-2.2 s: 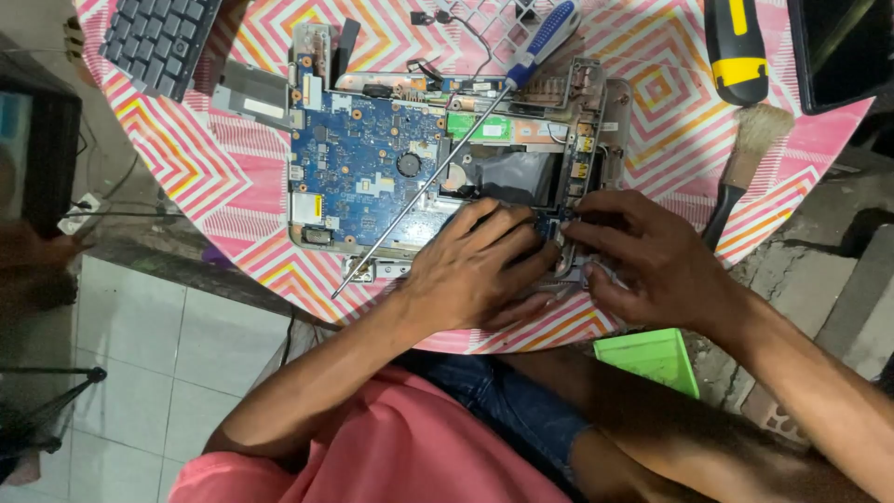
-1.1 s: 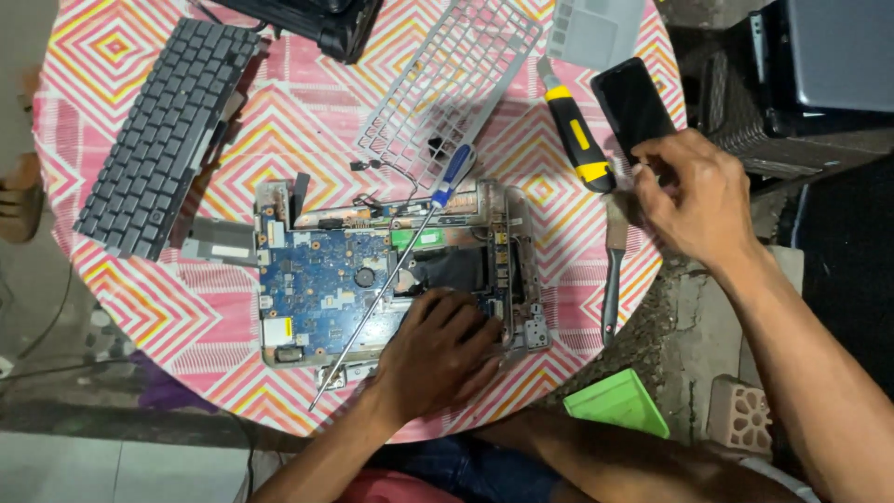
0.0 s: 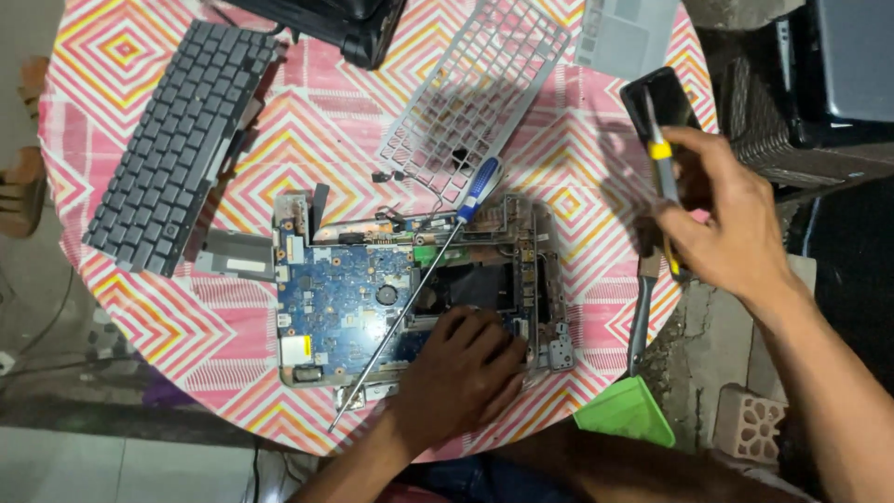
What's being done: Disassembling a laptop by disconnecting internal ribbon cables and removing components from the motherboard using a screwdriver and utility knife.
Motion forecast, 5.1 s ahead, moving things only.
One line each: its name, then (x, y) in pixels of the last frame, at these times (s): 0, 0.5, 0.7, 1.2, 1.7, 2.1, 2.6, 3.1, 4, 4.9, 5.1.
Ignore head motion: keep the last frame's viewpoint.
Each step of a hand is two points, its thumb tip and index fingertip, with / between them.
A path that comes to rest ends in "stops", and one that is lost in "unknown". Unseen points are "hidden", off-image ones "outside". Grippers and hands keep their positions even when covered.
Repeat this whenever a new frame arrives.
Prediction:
yellow and black utility knife: (665, 179) (642, 260) (639, 261) (624, 255) (631, 245) (662, 274) (558, 328) (546, 330) stops
left hand: (527, 372)/(521, 346) (528, 375)/(524, 352) (528, 373)/(528, 347) (524, 378)/(528, 354) (522, 380)/(525, 356) (524, 372)/(527, 343) (528, 351)/(522, 339) (527, 348)/(522, 338) (525, 347)/(522, 336) (529, 350)/(523, 334) (529, 355)/(522, 333)
right hand: (672, 212)/(665, 138) (642, 270)/(618, 206) (638, 298)/(622, 201) (625, 266)/(610, 208) (639, 252)/(626, 220) (675, 305)/(653, 259) (589, 338)/(611, 343) (569, 339)/(539, 322) (555, 336)/(577, 326) stops

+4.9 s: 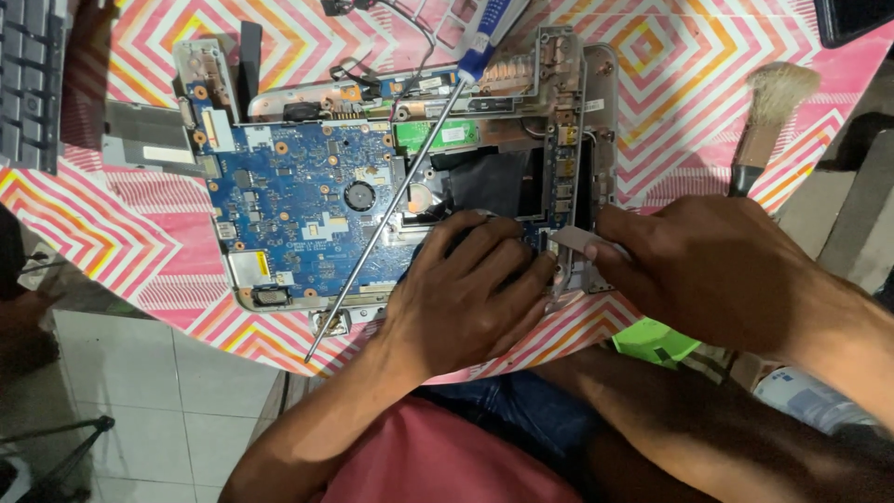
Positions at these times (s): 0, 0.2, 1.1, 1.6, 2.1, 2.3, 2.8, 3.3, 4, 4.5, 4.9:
yellow and black utility knife: (576, 239) (578, 240) (569, 263) (566, 261) (591, 250) (593, 248) (579, 246) (576, 242) stops
left hand: (556, 283)/(549, 260) (556, 290)/(548, 258) (561, 305)/(547, 235) (557, 320)/(549, 234) (560, 324)/(545, 267) (558, 326)/(542, 276) (560, 335)/(547, 276) stops
right hand: (600, 257)/(620, 241) (601, 259)/(625, 245) (588, 282)/(624, 267) (608, 277)/(619, 286) (608, 278)/(646, 258) (615, 267)/(655, 262) (610, 267)/(635, 252) (603, 263)/(627, 249) stops

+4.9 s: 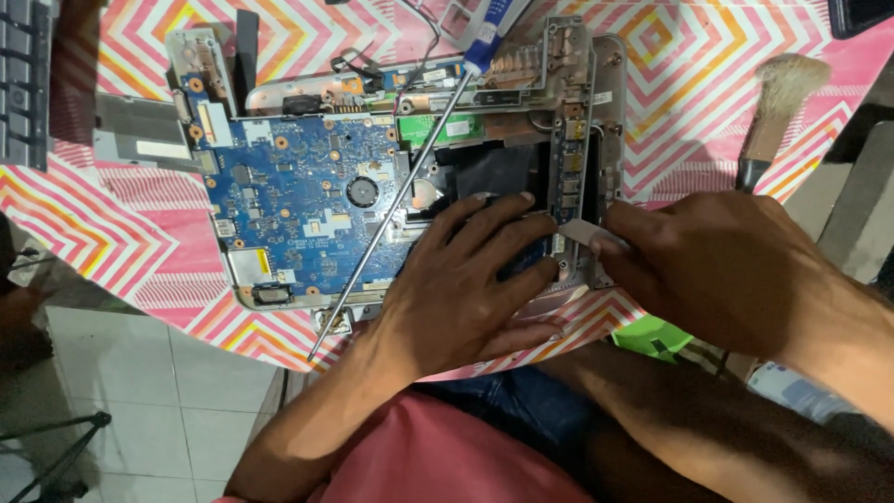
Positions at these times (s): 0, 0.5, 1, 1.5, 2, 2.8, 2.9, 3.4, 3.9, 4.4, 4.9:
right hand: (607, 257)/(631, 239) (606, 257)/(630, 240) (587, 247)/(641, 248) (603, 264)/(634, 241) (594, 267)/(634, 247) (597, 252)/(625, 228) (594, 241)/(639, 240) (610, 238)/(647, 231) (611, 262)/(654, 255) (606, 269)/(641, 262) (601, 264)/(634, 257)

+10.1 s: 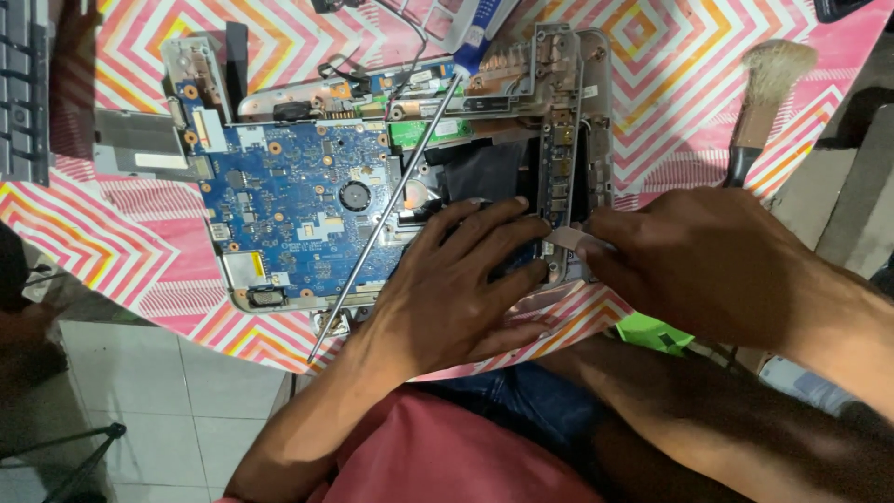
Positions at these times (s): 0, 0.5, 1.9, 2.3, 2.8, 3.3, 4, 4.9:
left hand: (555, 324)/(541, 272) (556, 324)/(544, 271) (557, 325)/(542, 271) (556, 321)/(544, 271) (556, 324)/(544, 271) (557, 326)/(542, 272) (557, 326)/(541, 272) (574, 332)/(565, 279)
right hand: (591, 254)/(619, 244) (598, 265)/(619, 248) (574, 264)/(615, 264) (578, 267)/(614, 259) (590, 266)/(614, 255) (590, 264)/(613, 253) (581, 259)/(614, 252) (589, 267)/(603, 256)

